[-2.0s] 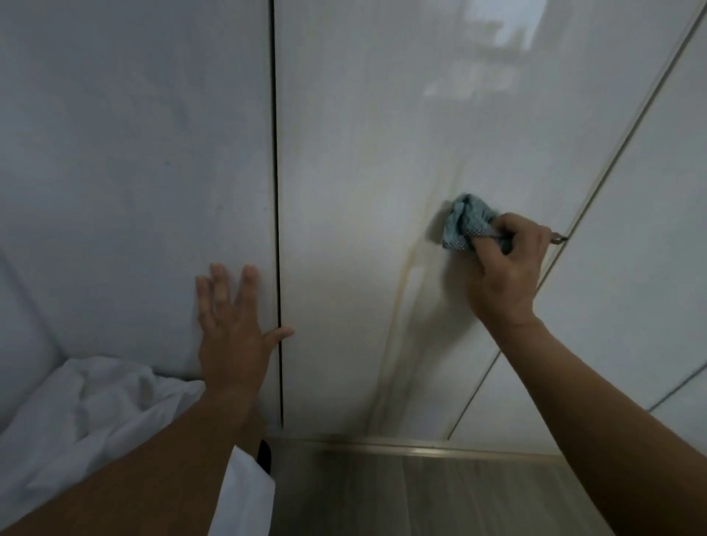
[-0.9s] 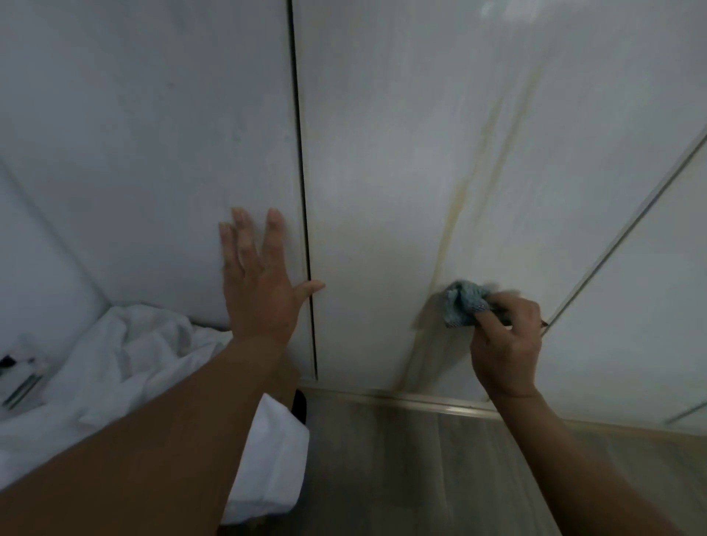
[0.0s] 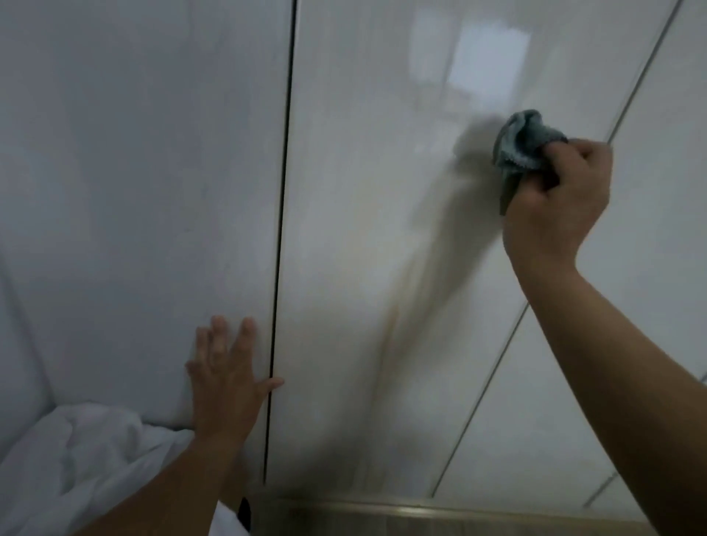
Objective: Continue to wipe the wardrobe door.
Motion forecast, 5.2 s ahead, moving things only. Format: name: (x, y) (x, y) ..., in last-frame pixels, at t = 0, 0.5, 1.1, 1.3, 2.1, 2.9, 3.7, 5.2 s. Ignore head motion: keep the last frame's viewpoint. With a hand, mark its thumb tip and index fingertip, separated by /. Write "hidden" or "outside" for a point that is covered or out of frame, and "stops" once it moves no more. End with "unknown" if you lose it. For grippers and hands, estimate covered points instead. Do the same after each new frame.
blue-green rag: (525, 149) (418, 252) (395, 294) (390, 303) (390, 336) (463, 163) (382, 212) (331, 454)
right hand: (544, 176)/(528, 156) (437, 253)/(431, 249) (409, 294)/(406, 291) (405, 292)/(408, 300) (418, 338)/(406, 340) (482, 204)/(471, 186) (398, 239)/(389, 226) (335, 457)/(338, 459)

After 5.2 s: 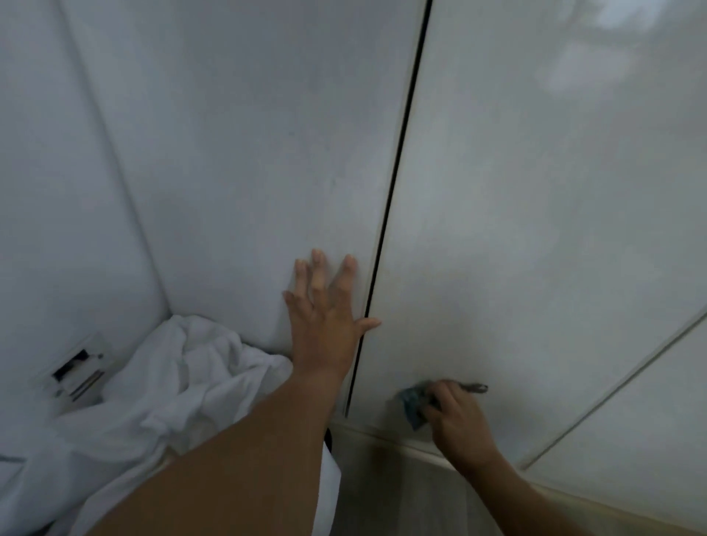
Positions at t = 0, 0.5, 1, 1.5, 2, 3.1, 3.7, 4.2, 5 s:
blue-green rag: (419, 403) outside (393, 261) (378, 318) (377, 338) (511, 420) (505, 457) (488, 430) (475, 433)
left hand: (376, 326)/(343, 259) (382, 331)/(345, 248) (374, 309)/(319, 237) (347, 298)/(319, 237) (374, 286)/(315, 239) (378, 311)/(413, 287) (377, 312)/(411, 286) (365, 306)/(413, 287) (369, 305)/(417, 287)
right hand: (423, 407)/(426, 410) outside (409, 249)/(415, 258) (389, 315)/(392, 318) (387, 340)/(385, 341) (503, 428)/(517, 419) (499, 458)/(517, 455) (480, 431)/(503, 432) (471, 427)/(480, 420)

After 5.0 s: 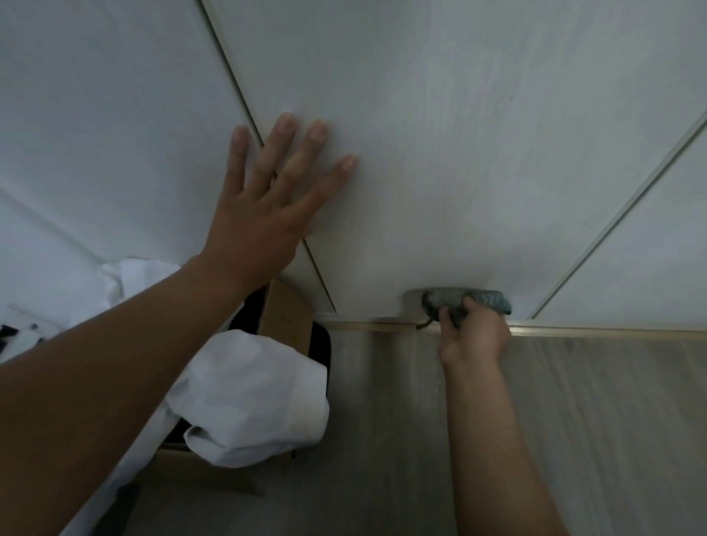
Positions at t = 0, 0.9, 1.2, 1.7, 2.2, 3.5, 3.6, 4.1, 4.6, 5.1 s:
blue-green rag: (466, 302) (435, 325) (379, 261) (392, 293) (333, 268) (516, 327) (526, 329) (705, 334) outside hidden
left hand: (297, 192)/(331, 146) (293, 184)/(332, 149) (298, 201)/(312, 139) (293, 200)/(305, 139) (288, 197)/(302, 140) (403, 298)/(424, 289) (431, 290)/(449, 281) (660, 320)/outside outside unknown
right hand: (460, 297)/(472, 287) (435, 320)/(443, 315) (373, 267)/(385, 257) (387, 293)/(402, 284) (328, 271)/(337, 262) (513, 329)/(523, 316) (520, 331)/(532, 318) (687, 330)/(690, 319) outside unknown

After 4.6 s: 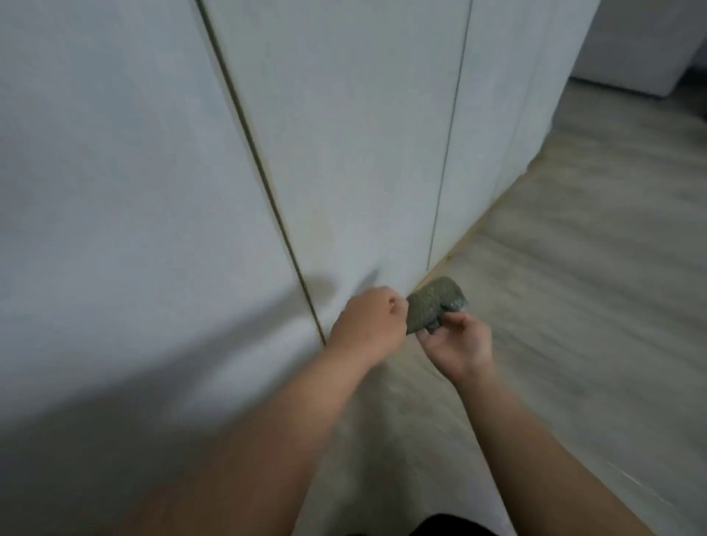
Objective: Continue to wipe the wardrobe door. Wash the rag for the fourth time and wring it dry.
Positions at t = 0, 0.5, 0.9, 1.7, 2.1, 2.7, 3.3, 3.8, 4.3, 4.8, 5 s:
blue-green rag: (433, 304) outside outside outside outside outside outside outside outside outside outside
left hand: (388, 306)/(394, 329) outside outside outside outside outside outside outside outside outside outside
right hand: (439, 322)/(432, 300) outside outside outside outside outside outside outside outside outside outside

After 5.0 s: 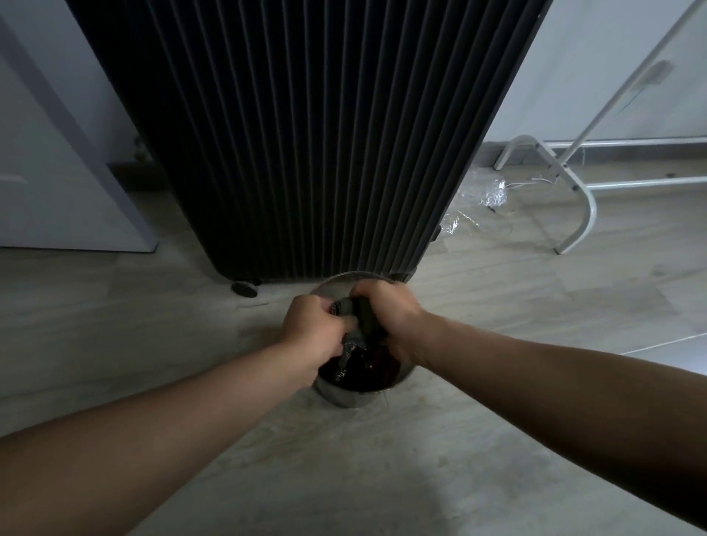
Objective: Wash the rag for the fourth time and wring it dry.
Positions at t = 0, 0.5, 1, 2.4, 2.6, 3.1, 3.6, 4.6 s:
blue-green rag: (356, 323) (349, 328) (358, 331) (351, 314) (350, 317) (343, 332) (358, 340) (353, 318)
left hand: (353, 321)/(355, 316) (347, 337)/(366, 322) (352, 328)/(339, 308) (346, 318)/(350, 313) (336, 318)/(353, 321) (329, 314)/(339, 325) (351, 341)/(362, 336) (316, 317)/(307, 329)
right hand: (352, 295)/(349, 293) (373, 270)/(356, 298) (363, 267)/(359, 299) (386, 263)/(357, 289) (394, 260)/(370, 290) (321, 284)/(321, 302) (350, 264)/(353, 304) (359, 292)/(343, 310)

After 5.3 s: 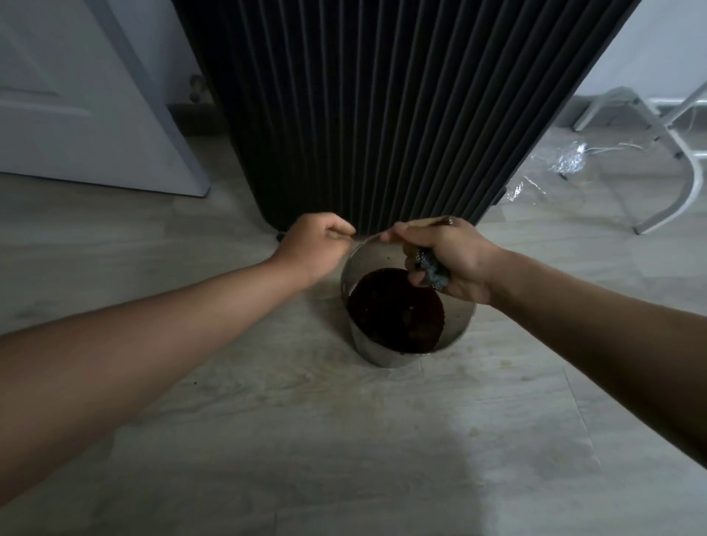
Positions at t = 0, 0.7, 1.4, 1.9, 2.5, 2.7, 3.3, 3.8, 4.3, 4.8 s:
blue-green rag: (433, 265) (435, 245) (404, 274) (407, 240) (432, 199) (436, 178) (411, 256) (389, 245) hidden hidden
left hand: (354, 242)/(358, 230) (352, 269)/(347, 274) (350, 275)/(348, 268) (352, 279)/(344, 273) (352, 275)/(343, 273) (351, 276)/(344, 273) (349, 276)/(347, 270) (361, 275)/(355, 236) unknown
right hand: (394, 230)/(383, 245) (399, 186)/(374, 202) (383, 258)/(399, 276) (388, 249)/(389, 244) (396, 202)/(380, 184) (404, 139)/(391, 190) (398, 249)/(407, 261) (418, 195)/(361, 215) unknown

